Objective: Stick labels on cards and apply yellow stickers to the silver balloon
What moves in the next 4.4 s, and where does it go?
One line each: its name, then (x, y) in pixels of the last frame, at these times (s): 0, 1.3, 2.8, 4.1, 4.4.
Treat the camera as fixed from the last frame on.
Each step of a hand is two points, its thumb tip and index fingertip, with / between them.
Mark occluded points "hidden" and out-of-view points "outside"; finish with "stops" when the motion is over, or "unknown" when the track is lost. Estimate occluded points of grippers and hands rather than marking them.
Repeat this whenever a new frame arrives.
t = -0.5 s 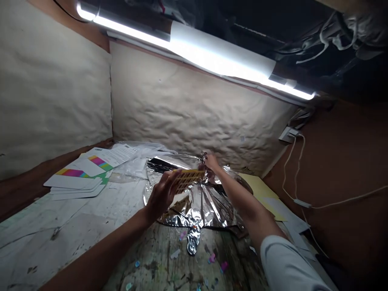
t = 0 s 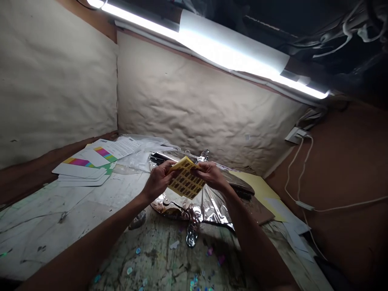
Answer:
yellow barcode sticker sheet: (186, 178) (184, 177) (181, 170) (178, 180) (195, 188)
silver foil balloon: (199, 202) (199, 202) (199, 202) (200, 194) (203, 196)
left hand: (181, 172)/(180, 163) (183, 178)/(182, 177) (178, 173)/(175, 173) (189, 196)/(191, 187) (197, 207)/(199, 196)
right hand: (191, 173)/(192, 175) (191, 175)/(189, 176) (198, 209)/(199, 210) (202, 202)/(203, 204) (204, 202)/(208, 205)

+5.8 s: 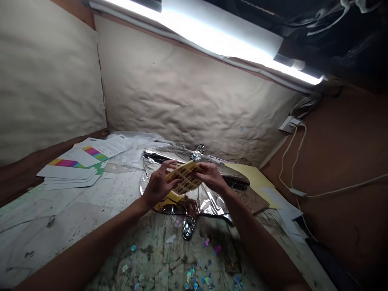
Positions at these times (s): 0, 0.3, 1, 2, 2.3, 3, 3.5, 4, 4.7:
yellow barcode sticker sheet: (184, 177) (183, 184) (183, 184) (176, 177) (177, 177) (177, 162) (174, 182) (177, 180) (191, 165)
silver foil balloon: (195, 198) (195, 198) (195, 198) (195, 198) (195, 198) (195, 198) (192, 193) (192, 194) (195, 162)
left hand: (181, 179)/(178, 163) (179, 175)/(179, 171) (181, 178)/(185, 175) (172, 167)/(170, 165) (172, 167)/(171, 165) (169, 167)/(173, 159) (186, 193)/(192, 186) (190, 206)/(193, 185) (191, 207)/(192, 173)
right hand: (192, 177)/(189, 170) (192, 176)/(191, 165) (193, 177)/(189, 174) (198, 204)/(198, 204) (197, 206)/(196, 206) (198, 216)/(189, 217) (195, 203)/(198, 204) (197, 199)/(199, 202) (202, 153)/(203, 155)

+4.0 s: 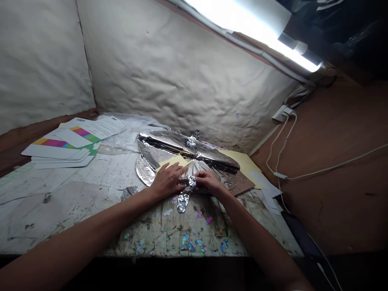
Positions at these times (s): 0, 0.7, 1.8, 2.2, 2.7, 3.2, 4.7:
yellow barcode sticker sheet: (173, 162) (187, 148) (180, 160) (181, 164) (181, 169) (178, 174) (168, 156)
silver foil balloon: (190, 171) (190, 146) (193, 144) stops
left hand: (186, 185)/(188, 167) (186, 186)/(188, 155) (172, 153)/(171, 153) (176, 158)/(176, 152) (178, 161)/(180, 160) (178, 159)/(173, 168) (159, 140)/(159, 148)
right hand: (193, 179)/(194, 182) (198, 138)/(198, 140) (193, 154)/(195, 140) (189, 157)/(186, 153) (186, 160)/(185, 159) (187, 159)/(185, 160) (191, 185)/(190, 187)

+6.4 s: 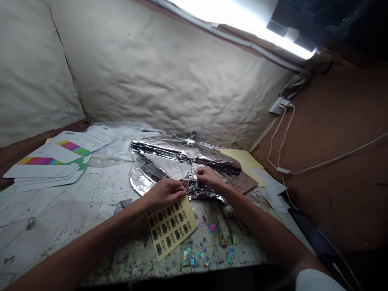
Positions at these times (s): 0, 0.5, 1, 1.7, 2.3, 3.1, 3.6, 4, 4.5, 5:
yellow barcode sticker sheet: (171, 224) (170, 229) (169, 233) (178, 208) (178, 200) (175, 194) (179, 190) (157, 186) (152, 191) (152, 191)
silver foil balloon: (186, 171) (187, 146) (188, 147) stops
right hand: (191, 176)/(197, 179) (198, 132)/(200, 134) unknown

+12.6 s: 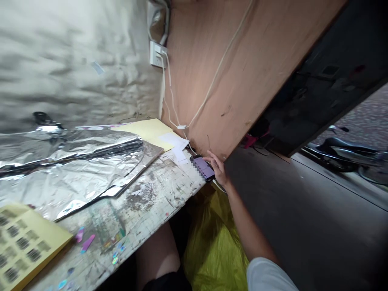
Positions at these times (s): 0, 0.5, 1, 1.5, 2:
right hand: (215, 160)/(210, 152) (98, 203)/(88, 201) (32, 239)/(25, 238) (21, 227)/(25, 228) (31, 210)/(15, 219)

